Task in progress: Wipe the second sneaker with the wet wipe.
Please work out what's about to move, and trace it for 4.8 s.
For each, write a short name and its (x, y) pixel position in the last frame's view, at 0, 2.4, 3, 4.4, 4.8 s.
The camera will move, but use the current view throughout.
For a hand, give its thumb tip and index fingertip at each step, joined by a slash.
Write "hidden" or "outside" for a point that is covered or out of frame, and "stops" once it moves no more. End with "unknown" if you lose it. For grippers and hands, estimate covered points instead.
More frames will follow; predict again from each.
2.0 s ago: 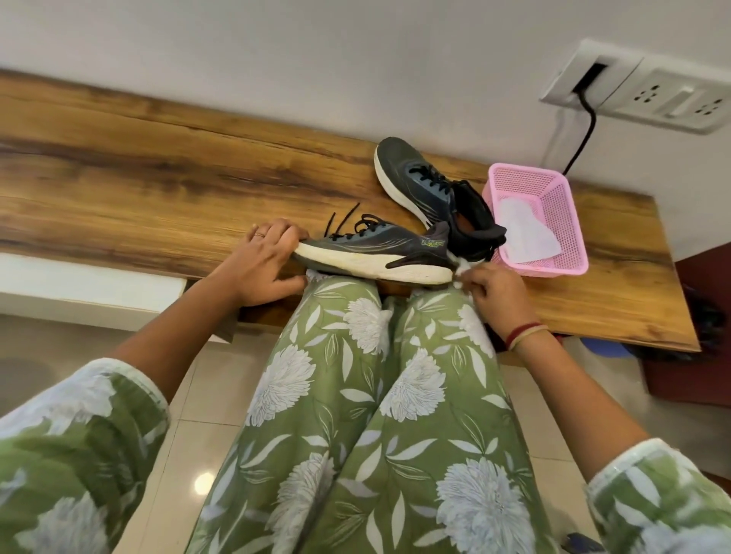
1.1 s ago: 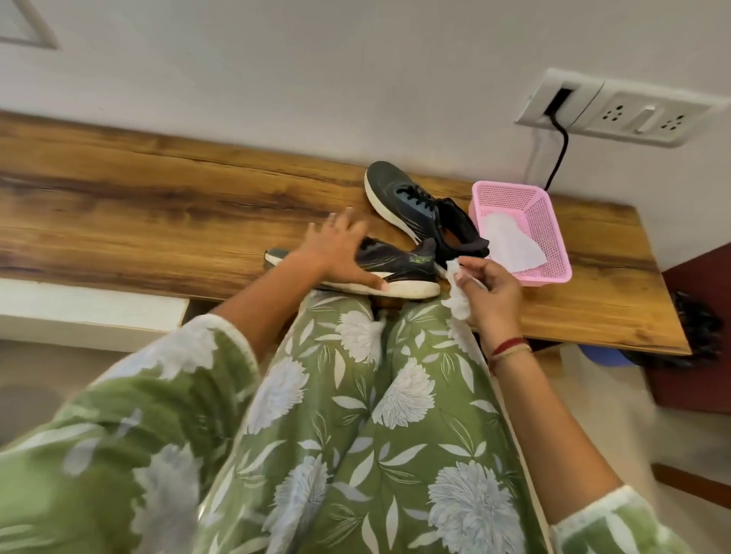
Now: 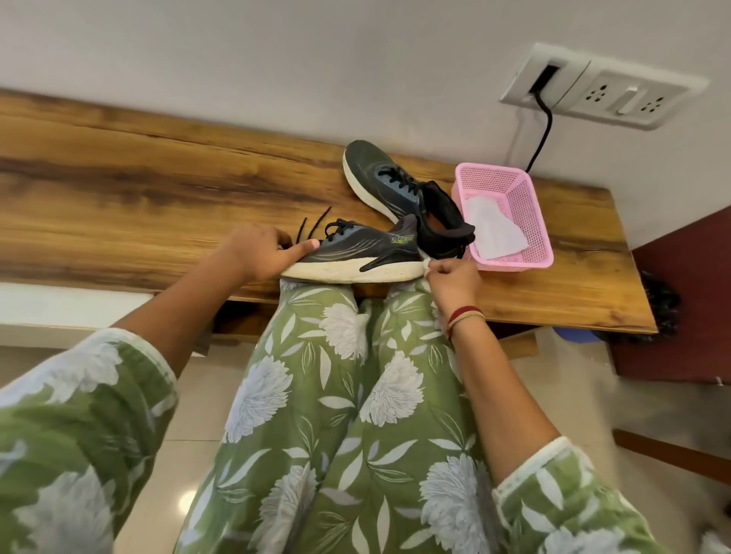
dark grey sneaker with white sole: (348, 252) (341, 244) (331, 251) (341, 248) (342, 250)
crumpled white wet wipe: (428, 265) (290, 257) (398, 251) (293, 255) (350, 253)
left hand: (320, 242)/(290, 253) (287, 266)/(288, 262) (305, 264)/(300, 256) (283, 265)/(294, 256) (294, 264)/(297, 257)
right hand: (431, 271)/(427, 267) (308, 258)/(287, 244) (408, 250)/(403, 242) (301, 282)/(286, 267) (233, 280)/(228, 279)

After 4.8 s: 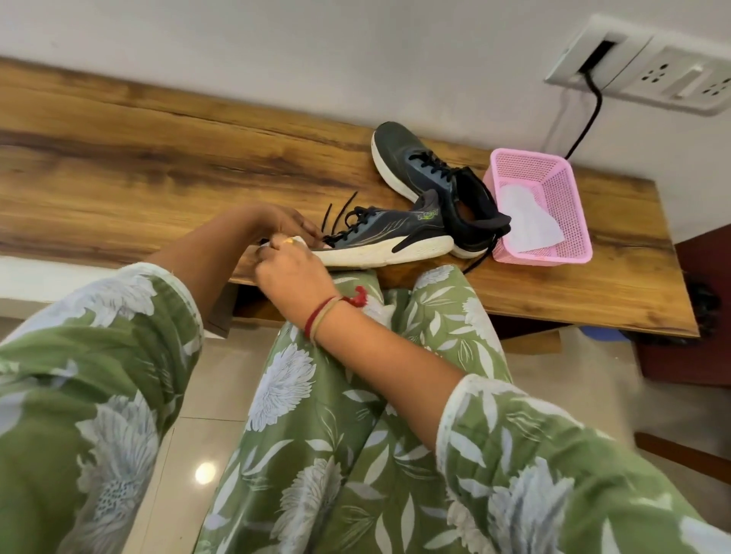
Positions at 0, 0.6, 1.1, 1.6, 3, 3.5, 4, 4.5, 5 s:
dark grey sneaker with white sole: (368, 239) (375, 236) (370, 228) (370, 226) (397, 240) (385, 238) (374, 233) stops
crumpled white wet wipe: (379, 242) (449, 241) (380, 258) (378, 242) (519, 266) (471, 267) (454, 292) (453, 277) (422, 288)
left hand: (319, 251)/(322, 244) (371, 265)/(379, 219) (369, 266)/(374, 222) (372, 261)/(370, 222) (373, 267)/(378, 246) (372, 259)/(374, 232) (438, 270)/(408, 275) (421, 251)/(398, 278) (417, 254)/(408, 258)
right hand: (260, 266)/(255, 265) (458, 240)/(452, 230) (384, 253)/(372, 240) (392, 255)/(372, 246) (526, 247)/(527, 234) (467, 264)/(464, 257) (456, 299)/(447, 280) (457, 280)/(451, 263) (429, 302)/(415, 289)

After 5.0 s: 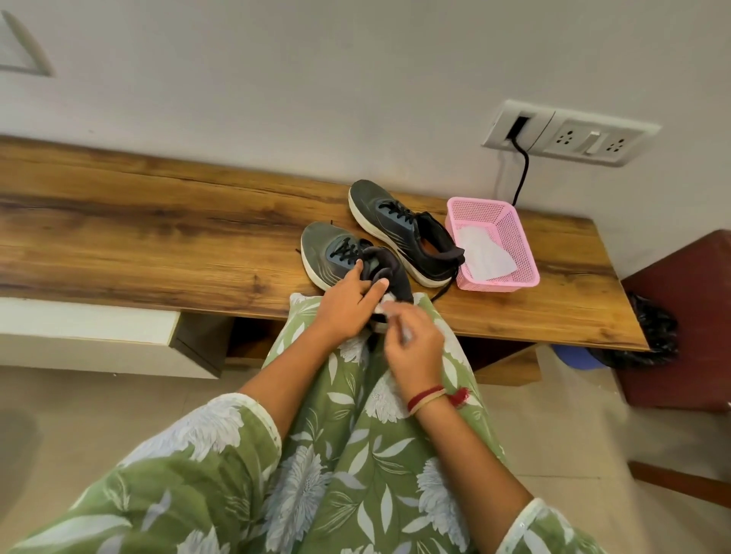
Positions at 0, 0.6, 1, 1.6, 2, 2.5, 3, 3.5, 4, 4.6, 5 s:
dark grey sneaker with white sole: (352, 263) (354, 262) (355, 262) (356, 262) (356, 262) (356, 261) (356, 261) (356, 260) (358, 259) (353, 254) (360, 246)
crumpled white wet wipe: (388, 305) (404, 306) (399, 299) (409, 293) (404, 311) (400, 309) (397, 300) (389, 298) (405, 312) (406, 313) (409, 304)
left hand: (385, 279)/(379, 286) (381, 276)/(369, 268) (381, 278)/(366, 265) (380, 276)/(368, 268) (380, 278)/(376, 281) (380, 276)/(371, 272) (380, 277)/(362, 260) (382, 277)/(374, 276) (401, 291)/(378, 291) (394, 294)/(358, 255) (390, 288)/(362, 251)
right hand: (395, 317)/(382, 306) (408, 314)/(401, 304) (402, 322)/(392, 310) (412, 312)/(400, 295) (411, 335)/(400, 315) (408, 325)/(392, 310) (404, 316)/(392, 303) (385, 325)/(376, 317) (410, 319)/(400, 310) (409, 312)/(402, 304) (423, 300)/(418, 290)

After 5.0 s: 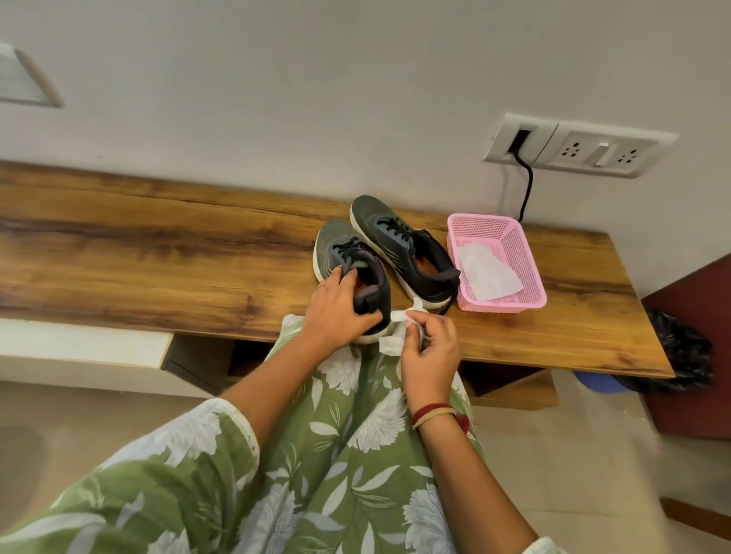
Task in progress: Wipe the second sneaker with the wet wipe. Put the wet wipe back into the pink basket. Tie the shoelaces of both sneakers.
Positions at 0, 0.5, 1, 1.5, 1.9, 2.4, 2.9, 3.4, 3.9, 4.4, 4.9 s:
dark grey sneaker with white sole: (353, 266) (318, 248) (314, 247) stops
crumpled white wet wipe: (400, 328) (398, 320) (397, 320) (395, 317) (412, 312) (434, 323) (487, 317) (489, 326) stops
left hand: (381, 310)/(354, 271) (322, 302)/(312, 252) (315, 303)/(305, 253) (345, 301)/(318, 260) (356, 304)/(356, 271) (356, 297)/(351, 266) (359, 298)/(353, 265) (359, 300)/(355, 268) (360, 303)/(357, 269) (357, 300)/(353, 267) (344, 301)/(323, 273)
right hand: (414, 324)/(408, 313) (404, 323)/(399, 314) (401, 322)/(395, 314) (402, 319)/(396, 309) (431, 302)/(422, 290) (454, 302)/(447, 304) (497, 317)/(509, 302) (493, 332)/(511, 323) (488, 307)/(509, 291) (422, 241)/(447, 219) (418, 292)/(424, 272)

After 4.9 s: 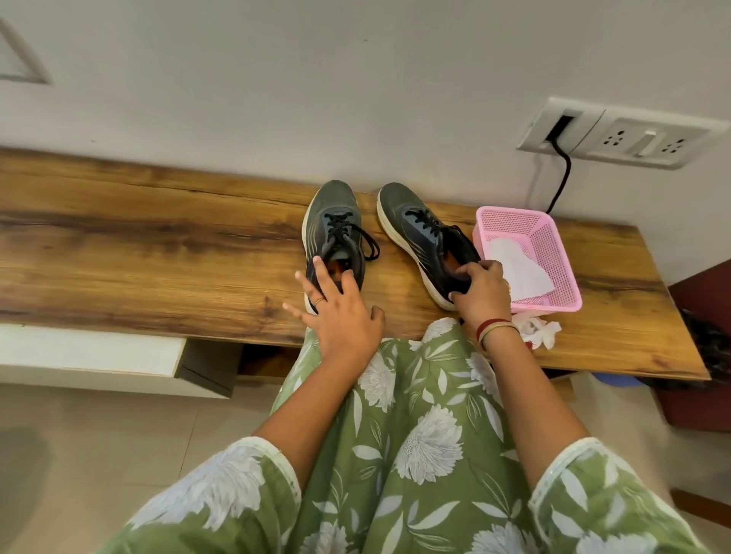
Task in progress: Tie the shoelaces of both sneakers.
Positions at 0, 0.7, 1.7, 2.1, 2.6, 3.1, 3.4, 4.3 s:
dark grey sneaker with white sole: (427, 243) (407, 254) (405, 258) (401, 263) (413, 278) stops
left hand: (374, 304)/(350, 274) (336, 295)/(333, 280) (406, 267)/(398, 241) (399, 271)/(389, 238) (413, 272)/(414, 261) (413, 259)/(412, 261) (433, 245)/(428, 246) (486, 141)/(464, 162)
right hand: (451, 293)/(456, 272) (414, 308)/(417, 292) (422, 283)/(426, 282) (425, 273)/(429, 267) (434, 278)/(439, 269) (427, 249)/(429, 231) (455, 196)/(459, 174) (430, 273)/(428, 226)

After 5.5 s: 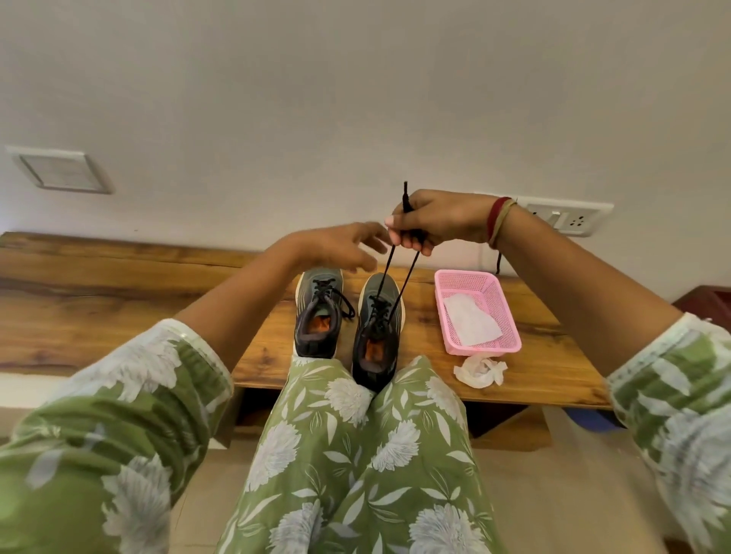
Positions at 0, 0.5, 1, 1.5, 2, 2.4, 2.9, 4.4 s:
left hand: (380, 267)/(395, 244) (395, 221)/(403, 242) (424, 234)/(433, 240) (380, 216)/(393, 198) (398, 226)/(397, 228) (393, 234)/(395, 239) (307, 268)/(305, 269) (364, 297)/(370, 308)
right hand: (384, 219)/(393, 243) (388, 195)/(400, 220) (388, 184)/(393, 207) (430, 176)/(420, 159) (412, 224)/(417, 211) (396, 241)/(398, 236) (470, 280)/(469, 281) (395, 297)/(393, 298)

